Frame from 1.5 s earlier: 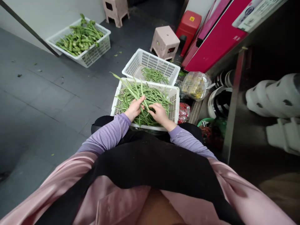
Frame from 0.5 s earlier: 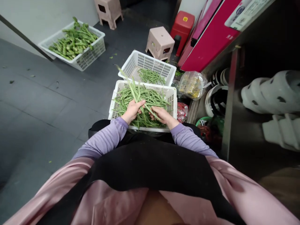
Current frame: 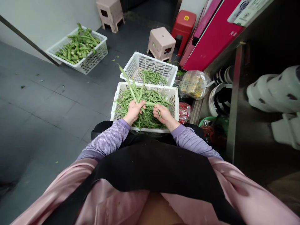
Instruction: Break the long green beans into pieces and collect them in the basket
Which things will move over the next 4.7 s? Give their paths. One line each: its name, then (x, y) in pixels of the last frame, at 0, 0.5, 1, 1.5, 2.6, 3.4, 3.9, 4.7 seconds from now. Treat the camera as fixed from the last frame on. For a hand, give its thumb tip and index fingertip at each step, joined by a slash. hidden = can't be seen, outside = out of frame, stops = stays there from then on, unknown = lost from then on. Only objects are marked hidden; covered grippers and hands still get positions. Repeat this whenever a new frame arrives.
bunch of long green beans: (136, 97) (144, 100) (145, 101) (144, 100) (137, 97) (144, 104) (149, 105) (143, 102)
handful of green bean pieces: (159, 113) (155, 114) hidden hidden hidden (165, 115) (163, 113) (159, 110)
left hand: (148, 100)/(144, 104) (155, 108)/(149, 109) (150, 109)/(148, 109) (154, 105)/(149, 111) (145, 97)/(142, 102) (150, 111)/(146, 110) (155, 116)/(151, 114) (152, 107)/(146, 111)
right hand: (152, 102)/(156, 108) (151, 101)/(153, 108) (148, 105)/(151, 112) (166, 91)/(171, 98) (161, 96)/(168, 102) (158, 109)/(162, 115) unknown

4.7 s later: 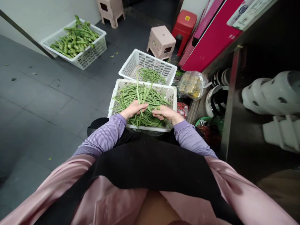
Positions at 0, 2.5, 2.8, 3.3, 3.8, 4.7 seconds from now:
bunch of long green beans: (142, 100) (138, 103) (144, 109) (145, 112) (134, 101) (139, 99)
handful of green bean pieces: (157, 109) hidden hidden hidden hidden (163, 120)
left hand: (151, 105)/(145, 109) (144, 101)/(141, 109) (150, 111)/(145, 118) (153, 110)/(146, 119) (138, 93)/(135, 101) (154, 106)/(149, 109)
right hand: (150, 113)/(154, 115) (147, 112)/(150, 118) (162, 107)/(162, 111) (150, 120)/(150, 122) (153, 115)/(157, 121) (153, 109)/(158, 116)

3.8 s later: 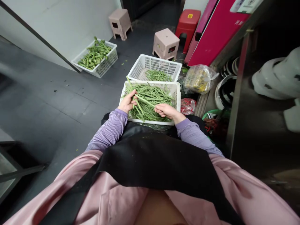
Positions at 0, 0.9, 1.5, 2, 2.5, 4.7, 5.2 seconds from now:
bunch of long green beans: (135, 94) (139, 92) (145, 96) (140, 93) (133, 85) (149, 96) (149, 94)
left hand: (138, 88)/(136, 94) (151, 97)/(147, 100) (156, 101)/(152, 103) (149, 96)/(146, 97) (144, 83)/(140, 89) (155, 100)/(152, 102) (158, 99)/(153, 102)
right hand: (153, 106)/(156, 111) (152, 101)/(157, 107) (153, 100)/(154, 106) (152, 102)/(157, 103) (154, 101)/(158, 104) (156, 94)/(159, 102) (153, 96)/(157, 102)

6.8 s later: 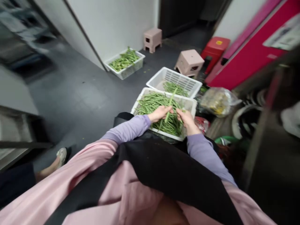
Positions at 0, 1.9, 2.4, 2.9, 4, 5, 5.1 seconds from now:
left hand: (174, 108)/(173, 115) (163, 102)/(162, 103) (157, 88)/(157, 91) (168, 93)/(167, 99) (168, 100)/(166, 104) (166, 122)/(163, 124) (163, 118)/(163, 119)

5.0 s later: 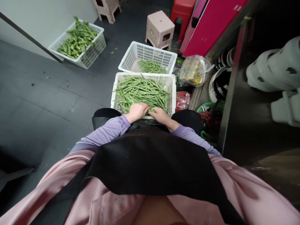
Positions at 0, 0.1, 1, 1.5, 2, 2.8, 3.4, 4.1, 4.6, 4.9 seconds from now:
bunch of long green beans: hidden hidden (147, 83) (137, 50) (139, 86) (134, 86) (137, 87) (147, 92) (139, 95) (149, 96)
handful of green bean pieces: hidden hidden hidden hidden hidden (176, 91) (166, 102) (163, 103) stops
left hand: (148, 108)/(146, 111) (144, 105)/(145, 105) (145, 86)/(148, 82) (142, 52)/(141, 48) (145, 90)/(143, 89) (142, 89)/(141, 86) unknown
right hand: (146, 112)/(152, 114) (150, 108)/(153, 110) (166, 85)/(169, 87) (162, 86)/(165, 89) (171, 73)/(170, 76) (170, 77)/(173, 84) (155, 94)/(159, 98) (150, 92)/(153, 98) (153, 89)/(158, 96) (157, 85)/(161, 92)

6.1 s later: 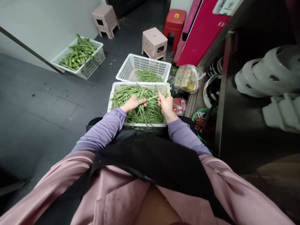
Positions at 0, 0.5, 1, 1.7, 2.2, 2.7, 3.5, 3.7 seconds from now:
bunch of long green beans: (141, 102) (141, 106) (137, 106) (138, 92) (131, 92) (140, 102) (134, 96) (131, 97)
handful of green bean pieces: (165, 95) (177, 92) (174, 92) (168, 97) (165, 100) (153, 111) hidden hidden
left hand: (150, 100)/(146, 102) (148, 104)/(146, 106) (142, 107)/(140, 108) (146, 86)/(143, 86) (139, 87)/(135, 89) (147, 97)/(144, 99) (138, 80)/(135, 85) (133, 77)/(130, 84)
right hand: (157, 89)/(161, 94) (171, 82)/(172, 93) (166, 85)/(167, 91) (147, 96)/(150, 104) (161, 85)/(163, 95) (145, 98)/(146, 103) (141, 115)/(147, 115) (143, 109)/(149, 110)

